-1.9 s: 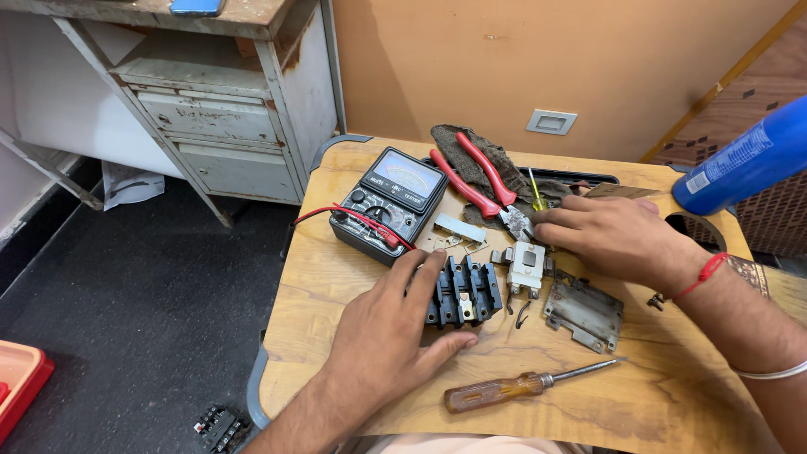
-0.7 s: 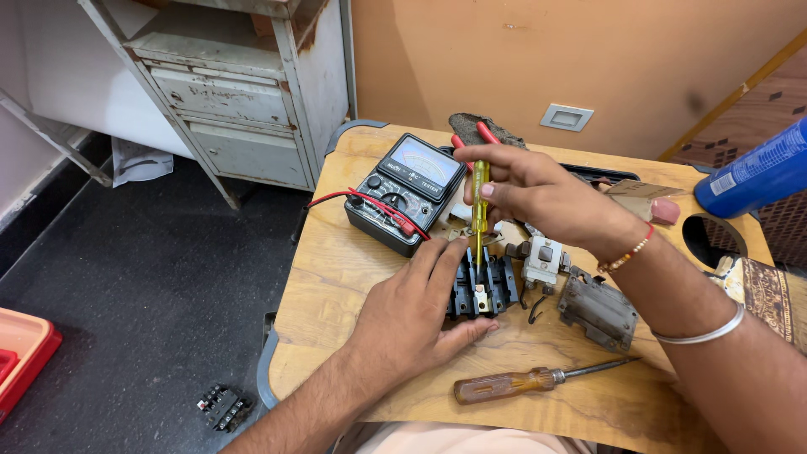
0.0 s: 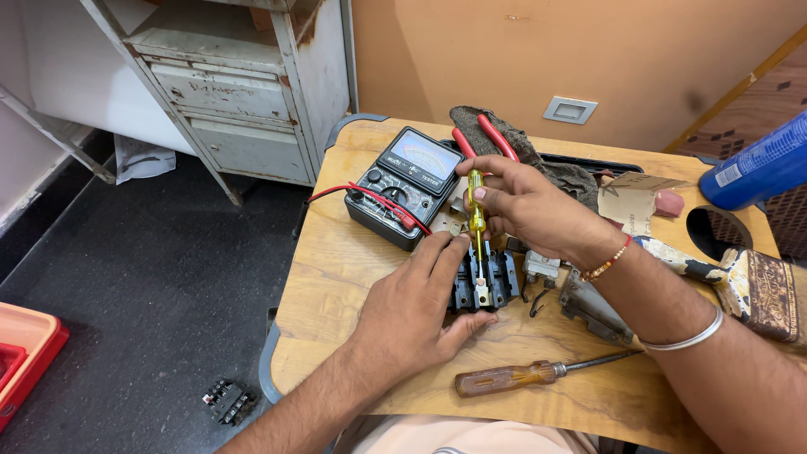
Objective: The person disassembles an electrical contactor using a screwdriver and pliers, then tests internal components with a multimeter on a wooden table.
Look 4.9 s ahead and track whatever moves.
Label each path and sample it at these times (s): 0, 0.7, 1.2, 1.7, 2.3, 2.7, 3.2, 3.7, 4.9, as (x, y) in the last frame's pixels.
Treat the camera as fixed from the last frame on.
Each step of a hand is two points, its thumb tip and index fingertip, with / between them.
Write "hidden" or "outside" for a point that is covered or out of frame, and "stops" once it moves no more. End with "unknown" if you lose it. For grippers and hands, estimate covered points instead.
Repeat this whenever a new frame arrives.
yellow screwdriver: (477, 214) (482, 215) (476, 227) (478, 222) (703, 222) (728, 240) (541, 301) (528, 302) hidden
black contactor housing: (482, 279) (482, 278) (480, 280) (479, 280) (476, 276) (475, 279) (478, 285) (476, 288) (740, 344)
left hand: (489, 322)/(459, 238) (489, 324)/(460, 239) (486, 325)/(462, 241) (487, 322)/(482, 281) (470, 311)/(483, 309) (479, 317)/(470, 330) (488, 325)/(475, 318) (446, 251)/(445, 247) (372, 272)/(367, 265)
right hand: (473, 192)/(455, 176) (482, 198)/(471, 171) (470, 209)/(455, 191) (476, 204)/(464, 183) (716, 189)/(702, 149) (737, 214)/(730, 165) (519, 341)/(513, 264) (485, 335)/(490, 257) (743, 355)/(759, 299)

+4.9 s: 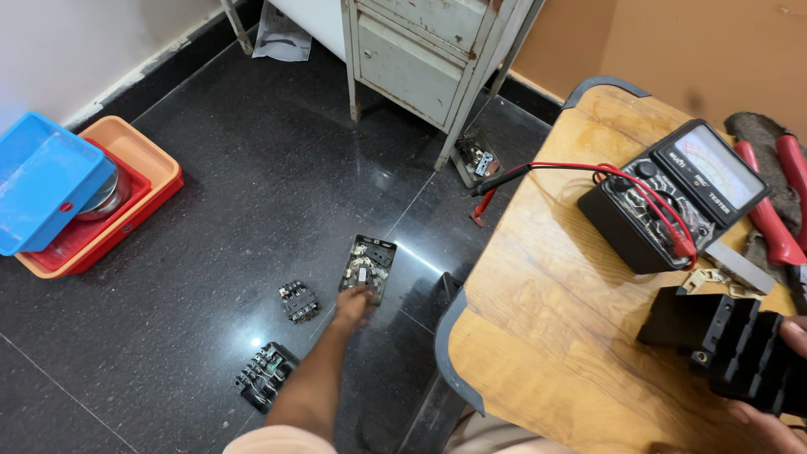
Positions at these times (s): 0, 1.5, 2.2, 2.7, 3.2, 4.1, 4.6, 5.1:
black contactor housing: (731, 347) (483, 309) (470, 301) stops
red-handled pliers: (782, 214) (782, 214) (491, 216) (492, 227) (507, 235) (664, 253) stops
tiny metal piece: hidden hidden hidden hidden (563, 221) (436, 122) hidden hidden
left hand: (373, 290)/(369, 283) (489, 359)/(477, 256) (455, 209)/(497, 189) (458, 220)/(499, 197) (480, 232)/(517, 209) (424, 136)/(419, 134) (385, 253)/(377, 246) (335, 237)/(336, 235)
right hand: (735, 357)/(746, 301) (570, 193)/(553, 183) (544, 238)/(542, 222) (540, 247)/(535, 231) (576, 233)/(565, 218) (744, 345)/(749, 318) unknown

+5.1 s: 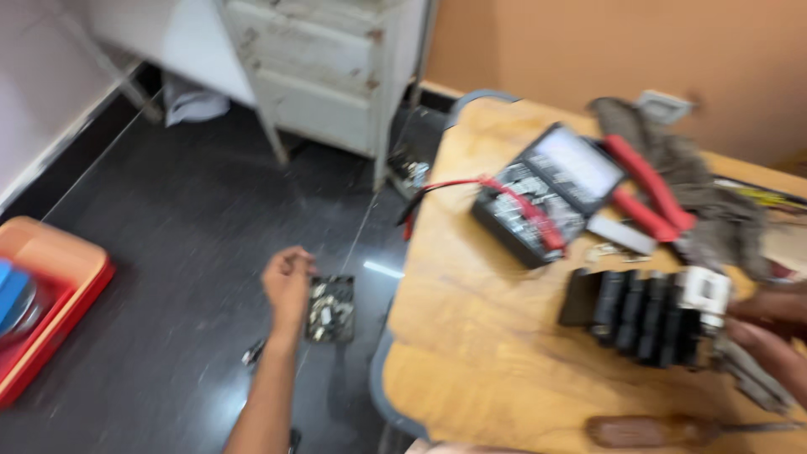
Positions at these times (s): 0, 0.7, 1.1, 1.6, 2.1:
dirty grey rag: (691, 189) (508, 186) (531, 142) (677, 70) (509, 282)
black contactor housing: (634, 315) (634, 315) (634, 315) (634, 315) (450, 312)
red-handled pliers: (656, 208) (485, 212) (483, 218) (502, 233) (502, 233)
left hand: (303, 254)/(305, 251) (453, 228)/(483, 183) (445, 217)/(473, 191) (506, 230)/(507, 185) (449, 367)/(441, 277)
right hand: (732, 339)/(735, 326) (506, 185)/(495, 168) (580, 84)/(566, 88) outside (548, 307)/(535, 266)

